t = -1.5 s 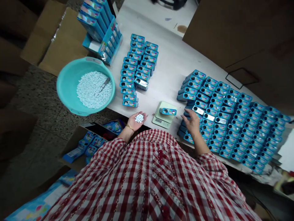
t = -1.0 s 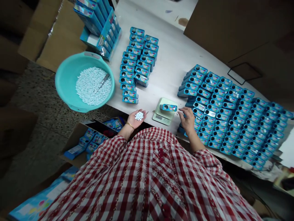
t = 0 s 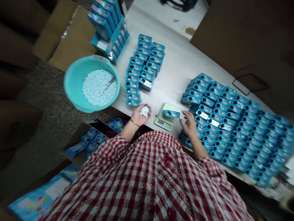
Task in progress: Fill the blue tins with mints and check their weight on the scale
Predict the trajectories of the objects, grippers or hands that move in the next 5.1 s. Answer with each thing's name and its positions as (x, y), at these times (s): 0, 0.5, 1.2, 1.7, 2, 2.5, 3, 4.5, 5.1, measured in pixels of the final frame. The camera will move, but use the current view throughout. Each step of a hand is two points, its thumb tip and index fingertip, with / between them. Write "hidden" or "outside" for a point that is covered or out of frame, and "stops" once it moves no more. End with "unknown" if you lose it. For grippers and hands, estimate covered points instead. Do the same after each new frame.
blue mint tin: (171, 114) (171, 111) (173, 108) (176, 114) (176, 114) (172, 117) (172, 117) (172, 117) (169, 112)
handful of white mints: hidden hidden (161, 108) (163, 110) (162, 111) (149, 113) hidden (142, 132) (130, 125)
left hand: (144, 104)/(147, 105) (129, 96)/(135, 94) (162, 102)/(164, 103) (166, 105)/(167, 105) (163, 105)/(165, 106) (149, 109)/(151, 111) (141, 113)/(142, 117) (144, 125)/(143, 129) (131, 119)/(131, 122)
right hand: (181, 119)/(182, 111) (172, 115)/(174, 108) (171, 115)/(163, 109) (173, 119)/(167, 112) (178, 118)/(179, 111) (174, 121)/(180, 114) (168, 133)/(165, 132) (180, 123)/(183, 117) (171, 115)/(171, 109)

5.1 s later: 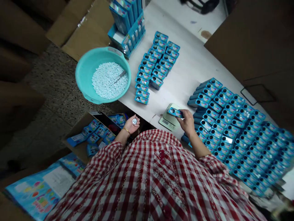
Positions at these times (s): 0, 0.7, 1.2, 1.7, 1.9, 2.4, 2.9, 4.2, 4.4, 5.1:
blue mint tin: (175, 113) (154, 87) stops
blue mint tin: (198, 104) (197, 103) (176, 115) (178, 116) (178, 116) (178, 116) (179, 116) (179, 116) (179, 116) (164, 100)
handful of white mints: (135, 122) (141, 118) (147, 118) (145, 118) (145, 117) (145, 118) (160, 120) (152, 116) (146, 114) (139, 115)
left hand: (136, 115)/(137, 118) (143, 113)/(144, 115) (150, 113)/(150, 115) (147, 112)/(147, 114) (146, 112)/(147, 115) (146, 113)/(148, 114) (164, 116)/(168, 117) (154, 111)/(157, 110) (147, 109)/(150, 108) (140, 110)/(143, 108)
right hand: (177, 116)/(178, 110) (199, 107)/(198, 104) (177, 120)/(174, 116) (188, 122)/(191, 116) (184, 122)/(187, 115) (180, 121)/(185, 114) (163, 125)/(159, 122) (193, 117)/(191, 115) (195, 119)/(197, 115) (165, 104)/(165, 99)

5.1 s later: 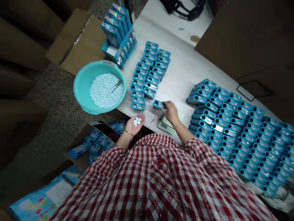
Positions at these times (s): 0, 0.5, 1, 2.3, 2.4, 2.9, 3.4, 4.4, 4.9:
blue mint tin: (160, 105) (150, 100) stops
blue mint tin: (197, 99) (195, 100) (173, 117) (174, 120) (168, 120) (169, 118) (177, 119) stops
handful of white mints: (137, 122) (140, 120) (136, 114) (152, 122) (155, 120) (158, 117) (158, 117) (153, 119) (156, 119)
left hand: (137, 117)/(140, 114) (140, 116)/(143, 114) (136, 110)/(138, 108) (153, 117)/(156, 117) (156, 115)/(159, 115) (161, 112)/(162, 112) (159, 112)/(161, 112) (153, 114)/(156, 113) (157, 114)/(160, 114)
right hand: (161, 109)/(161, 103) (197, 102)/(197, 99) (178, 121)/(175, 119) (175, 123)/(176, 117) (172, 124)/(172, 117) (169, 125)/(162, 118) (178, 122)/(180, 118) (178, 128)/(186, 118) (178, 124)/(180, 117)

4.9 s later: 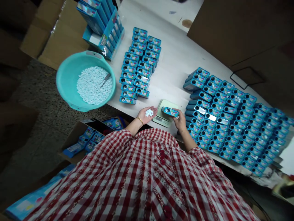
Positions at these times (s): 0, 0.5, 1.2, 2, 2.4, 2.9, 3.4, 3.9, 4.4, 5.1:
blue mint tin: (170, 112) (165, 111) (168, 112) (169, 113) (169, 113) (169, 113) (169, 113) (169, 113) (169, 113) (151, 105)
handful of white mints: (149, 113) (153, 110) (153, 110) (143, 113) (144, 115) (142, 115) (149, 119) (150, 117) (137, 115) (129, 117)
left hand: (150, 108)/(153, 107) (154, 104)/(156, 104) (153, 105)/(155, 104) (143, 108)/(145, 107) (144, 110)/(147, 109) (142, 111)/(144, 110) (151, 114)/(154, 113) (151, 113)/(154, 113) (136, 110)/(138, 109) (128, 113)/(130, 111)
right hand: (172, 116)/(174, 109) (165, 118)/(159, 109) (172, 115)/(173, 109) (190, 116)/(193, 111) (180, 120)/(179, 118) (172, 118)/(177, 107) (155, 121)/(151, 118) (168, 114)/(166, 113) (180, 116)/(184, 108) (155, 110)/(154, 102)

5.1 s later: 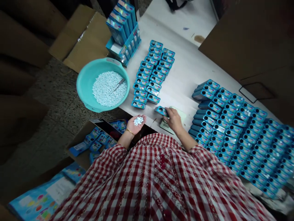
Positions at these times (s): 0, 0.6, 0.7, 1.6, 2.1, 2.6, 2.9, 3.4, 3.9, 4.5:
blue mint tin: (162, 111) (152, 105) stops
blue mint tin: (203, 95) (201, 95) (198, 97) (177, 119) (177, 119) (172, 118) (173, 118) (176, 120) (177, 122) (180, 121)
handful of white mints: (138, 121) (146, 120) (147, 121) (150, 121) (125, 100) hidden hidden hidden hidden hidden
left hand: (138, 117)/(140, 115) (146, 116)/(148, 114) (147, 117)/(148, 115) (149, 117)/(152, 116) (120, 95)/(126, 92) (156, 110)/(163, 112) (164, 110)/(168, 110) (169, 113)/(173, 114) stops
right hand: (164, 116)/(164, 108) (205, 96)/(202, 95) (202, 99)/(198, 98) (188, 127)/(191, 121) (183, 125)/(187, 117) (176, 122)/(175, 115) (173, 124)/(167, 118) (175, 128)/(168, 122) (176, 128)/(168, 122) (181, 128)/(176, 121)

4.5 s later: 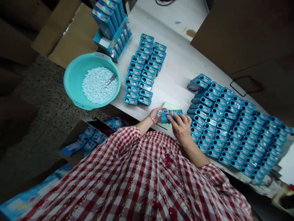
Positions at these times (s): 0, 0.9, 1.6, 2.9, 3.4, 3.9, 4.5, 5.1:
blue mint tin: (172, 115) (172, 116) (172, 116) (172, 116) (172, 116) (172, 116) (169, 116) (143, 106)
handful of white mints: (160, 113) (141, 117) (143, 118) (150, 120) (144, 119) (138, 124) (144, 123) (140, 114)
left hand: (163, 108)/(166, 108) (141, 113)/(143, 111) (143, 114)/(147, 112) (150, 116)/(154, 115) (144, 115)/(148, 112) (138, 120)/(141, 117) (146, 118)/(147, 119) (141, 109)/(141, 109)
right hand: (173, 123)/(167, 116) (182, 125)/(190, 115) (184, 123)/(184, 118) (174, 118)/(172, 117) (182, 108)/(179, 107) (172, 101)/(170, 101) (173, 121)/(172, 113) (188, 95)/(188, 91)

